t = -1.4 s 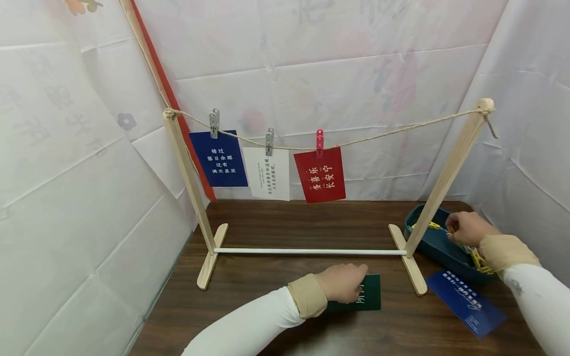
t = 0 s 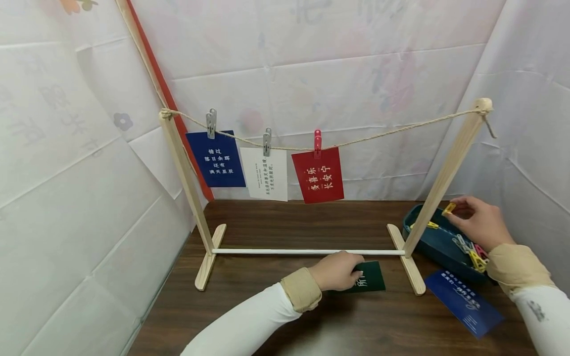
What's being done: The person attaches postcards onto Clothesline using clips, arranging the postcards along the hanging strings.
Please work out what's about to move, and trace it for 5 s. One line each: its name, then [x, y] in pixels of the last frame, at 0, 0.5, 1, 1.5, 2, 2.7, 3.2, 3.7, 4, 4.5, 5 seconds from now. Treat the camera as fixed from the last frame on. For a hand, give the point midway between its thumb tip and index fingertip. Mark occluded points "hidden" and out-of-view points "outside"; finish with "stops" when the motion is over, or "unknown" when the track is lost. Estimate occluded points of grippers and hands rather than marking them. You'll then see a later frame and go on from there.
dark green postcard: [360, 277] [364, 261] [365, 250] [367, 240] [368, 230] [369, 218] [369, 210] [369, 200] [368, 194] [369, 189] [370, 184]
yellow clip: [449, 209] [449, 203] [451, 199] [454, 198] [452, 195] [443, 191] [438, 182] [432, 174] [426, 174] [422, 165] [412, 156]
left hand: [356, 275] [358, 259] [357, 248] [356, 235] [355, 225] [357, 213] [356, 204] [356, 194] [355, 188] [355, 184] [355, 177]
right hand: [444, 211] [446, 204] [446, 201] [451, 200] [450, 198] [443, 196] [439, 186] [433, 177] [428, 177] [425, 171] [414, 165]

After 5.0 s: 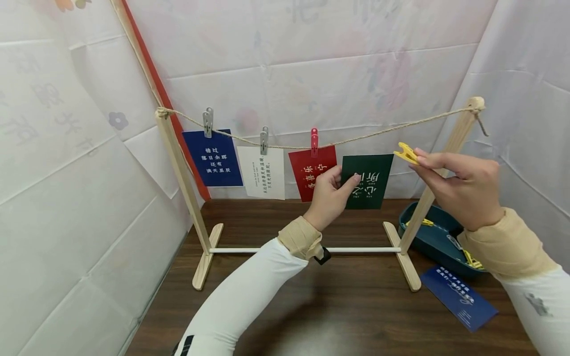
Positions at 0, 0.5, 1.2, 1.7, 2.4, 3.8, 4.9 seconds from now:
dark green postcard: [366, 182] [365, 178] [367, 174] [367, 173] [368, 174] stops
yellow clip: [407, 154] [393, 146] [381, 134] [377, 137] [377, 139] [373, 136] [373, 136]
left hand: [352, 175] [352, 171] [352, 166] [353, 164] [352, 166] [360, 202] [387, 243]
right hand: [409, 162] [395, 155] [383, 135] [377, 129] [373, 129] [416, 167] [447, 199]

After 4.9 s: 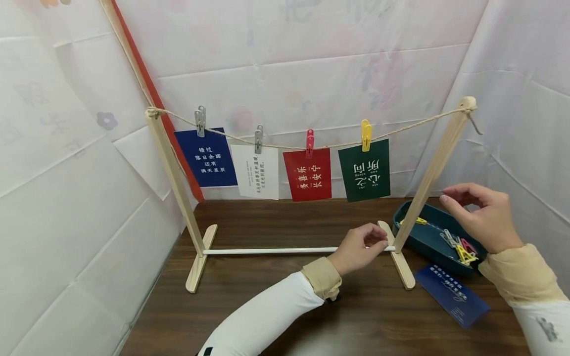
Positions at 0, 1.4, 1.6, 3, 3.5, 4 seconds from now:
blue postcard with cursive script: [452, 295] [452, 295] [452, 295] [454, 297] [454, 313] [435, 324]
left hand: [381, 241] [419, 298] [424, 302] [436, 324] [436, 334] [432, 335]
right hand: [438, 197] [443, 228] [443, 229] unknown

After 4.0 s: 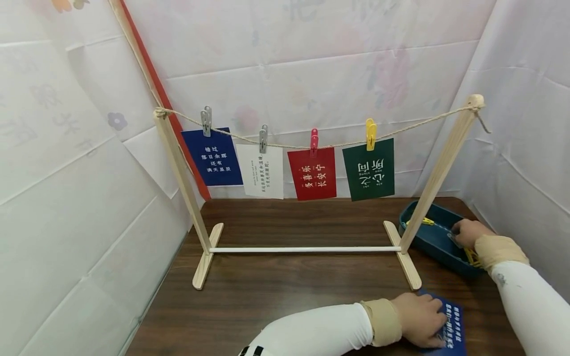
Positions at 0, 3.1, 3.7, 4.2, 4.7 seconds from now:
blue postcard with cursive script: [440, 324] [389, 309] [379, 292] [377, 281] [380, 270]
left hand: [438, 337] [385, 311] [379, 288] [376, 276] [379, 264]

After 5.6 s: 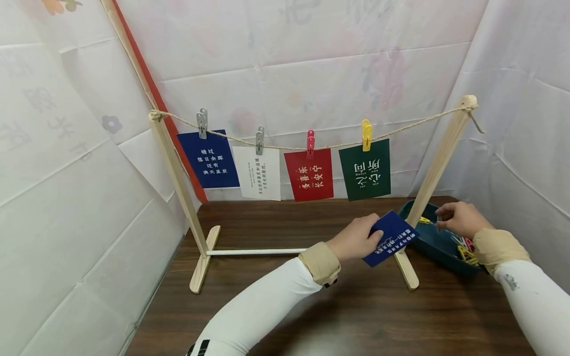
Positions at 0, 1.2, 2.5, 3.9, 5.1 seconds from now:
blue postcard with cursive script: [388, 238] [399, 220] [404, 194] [414, 169] [422, 163]
gray clip: [440, 220] [443, 205] [449, 184] [472, 152] [450, 122]
left hand: [379, 233] [385, 217] [388, 192] [397, 166] [407, 159]
right hand: [430, 221] [440, 204] [450, 184] [471, 152] [452, 126]

